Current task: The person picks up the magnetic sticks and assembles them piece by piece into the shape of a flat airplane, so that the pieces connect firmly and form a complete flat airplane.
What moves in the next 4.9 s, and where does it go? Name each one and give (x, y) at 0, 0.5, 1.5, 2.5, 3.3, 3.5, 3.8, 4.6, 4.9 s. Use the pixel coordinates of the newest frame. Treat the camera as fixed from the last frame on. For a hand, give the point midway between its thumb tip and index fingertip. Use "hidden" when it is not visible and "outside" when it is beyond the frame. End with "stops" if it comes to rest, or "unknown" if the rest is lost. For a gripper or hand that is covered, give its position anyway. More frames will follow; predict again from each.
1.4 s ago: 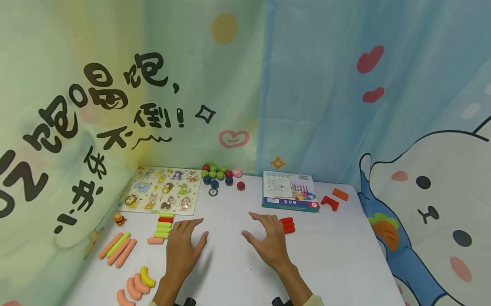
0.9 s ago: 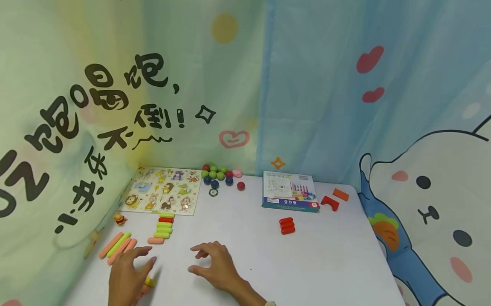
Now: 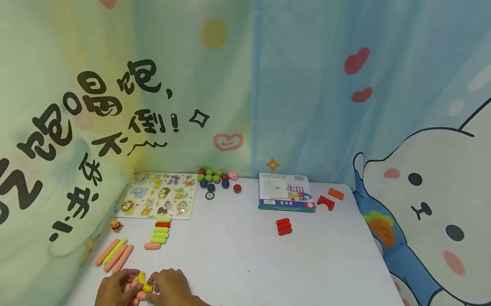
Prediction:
yellow curved magnetic stick: (143, 283) (152, 275) (182, 264) (198, 241) stops
pink curved magnetic stick: (138, 292) (145, 283) (166, 275) (198, 260) stops
left hand: (151, 274) (156, 269) (175, 265) (202, 248) stops
right hand: (155, 286) (165, 277) (189, 261) (206, 237) stops

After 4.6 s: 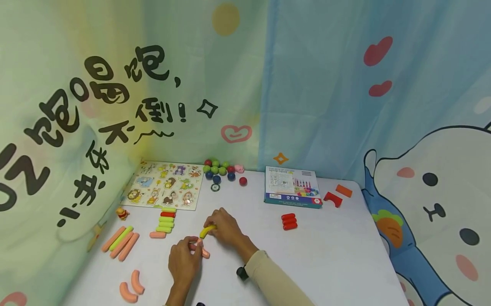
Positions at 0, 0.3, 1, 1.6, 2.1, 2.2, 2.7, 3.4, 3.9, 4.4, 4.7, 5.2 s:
yellow curved magnetic stick: (206, 230) (205, 232) (205, 230) (204, 233) (192, 245) (193, 244) (193, 244) (197, 240) (199, 236) (199, 235) (193, 241) (185, 246)
pink curved magnetic stick: (203, 250) (203, 250) (205, 252) (204, 256) (197, 265) (197, 265) (197, 265) (198, 265) (199, 261) (200, 260) (195, 265) (188, 270)
short red magnetic stick: (167, 214) (167, 214) (167, 214) (167, 214) (167, 214) (167, 214) (171, 215) (200, 221) (214, 226) (212, 231) (205, 237) (204, 239)
left hand: (206, 237) (206, 237) (208, 231) (208, 232) (201, 240) (202, 239) (202, 241) (204, 237) (207, 233) (207, 232) (202, 237) (194, 242)
right hand: (214, 227) (213, 228) (226, 207) (215, 204) (183, 213) (186, 214) (189, 217) (212, 218) (221, 226) (215, 227) (201, 218) (180, 217)

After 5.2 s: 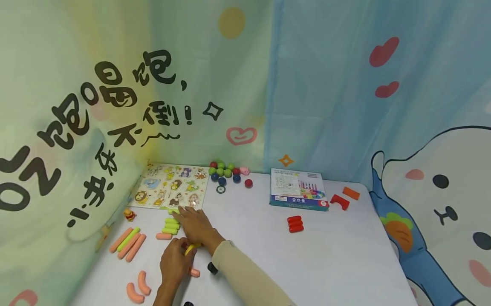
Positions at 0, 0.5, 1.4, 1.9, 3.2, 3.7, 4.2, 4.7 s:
yellow curved magnetic stick: (190, 247) (194, 245) (203, 231) (204, 235) (202, 229) (202, 229) (205, 230) hidden
pink curved magnetic stick: (193, 272) (194, 271) (204, 254) hidden (207, 253) (207, 253) hidden hidden
short red magnetic stick: (209, 241) (208, 243) (217, 228) (219, 239) (215, 226) (217, 226) stops
short lime-green magnetic stick: (173, 212) (194, 216) (232, 230) (233, 241) (217, 253) stops
left hand: (200, 243) (202, 242) (211, 229) (212, 253) (217, 251) (219, 252) (221, 245) (226, 228)
right hand: (186, 219) (203, 214) (239, 229) (239, 238) (223, 251) (224, 251) (243, 207) (251, 188)

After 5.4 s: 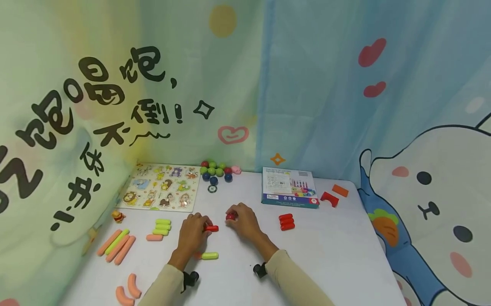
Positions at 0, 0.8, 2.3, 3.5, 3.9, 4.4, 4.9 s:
yellow curved magnetic stick: hidden hidden (204, 233) (195, 237) (196, 236) (190, 243) (187, 248)
short lime-green magnetic stick: (210, 256) (212, 257) (212, 260) (210, 262) (211, 262) (207, 266) (204, 271)
red magnetic ball: (231, 217) (224, 228) (225, 231) (224, 233) (224, 233) hidden hidden
dark blue magnetic ball: (228, 178) (228, 178) (241, 208) (223, 262) (222, 262) (220, 266) (219, 268)
left hand: (219, 226) (219, 227) (221, 233) (220, 260) (220, 260) (214, 263) (212, 267)
right hand: (233, 215) (231, 209) (244, 208) (233, 247) (239, 231) (191, 220) (185, 221)

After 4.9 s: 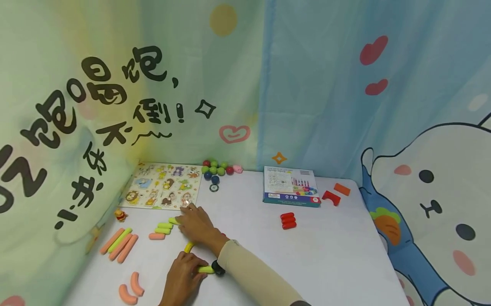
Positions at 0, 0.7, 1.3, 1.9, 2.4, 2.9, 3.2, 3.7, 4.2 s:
yellow curved magnetic stick: (189, 247) (192, 242) hidden hidden (197, 239) (202, 227) (201, 226) stops
pink curved magnetic stick: hidden hidden hidden hidden (195, 266) (200, 253) (200, 249) (197, 247) (197, 247)
short red magnetic stick: hidden (209, 240) (213, 239) (213, 237) (209, 237) (215, 225) stops
short lime-green magnetic stick: (206, 269) (206, 268) (206, 270) (206, 267) (207, 266) (212, 255) (214, 250) stops
short lime-green magnetic stick: (174, 221) (198, 216) (224, 224) (223, 224) (222, 223) (226, 211) stops
red magnetic ball: hidden (221, 239) (223, 239) (222, 238) (222, 236) (226, 222) stops
dark blue magnetic ball: (221, 266) (220, 269) (220, 270) (220, 267) (221, 266) (225, 256) (227, 249) stops
left hand: (214, 266) (215, 264) (224, 237) (224, 235) (208, 236) (211, 226) (209, 225) (179, 221) (180, 221)
right hand: (187, 219) (205, 215) (230, 218) (229, 220) (225, 233) (230, 221) (230, 220) (231, 240) (231, 237)

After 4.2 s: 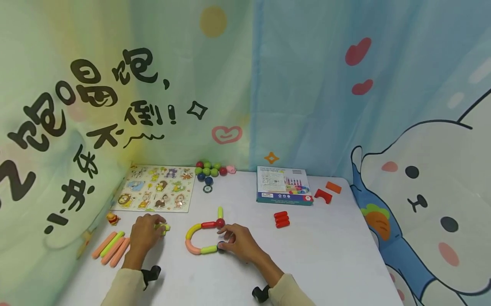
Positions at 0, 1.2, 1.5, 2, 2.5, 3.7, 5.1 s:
yellow curved magnetic stick: (193, 229) (198, 231) (195, 233) (189, 237) (189, 237) (187, 240) (192, 234)
pink curved magnetic stick: (128, 289) (128, 289) (128, 289) (128, 289) (128, 289) (128, 289) (135, 280)
dark blue magnetic ball: (221, 247) (218, 258) stops
dark blue magnetic ball: hidden (210, 179) (215, 186) (225, 196) (225, 204) stops
left hand: (174, 223) (211, 227) (227, 224) (231, 222) (231, 223) (229, 223) (145, 278)
right hand: (225, 237) (217, 186) (220, 187) (227, 195) (227, 203) (229, 204) (227, 224)

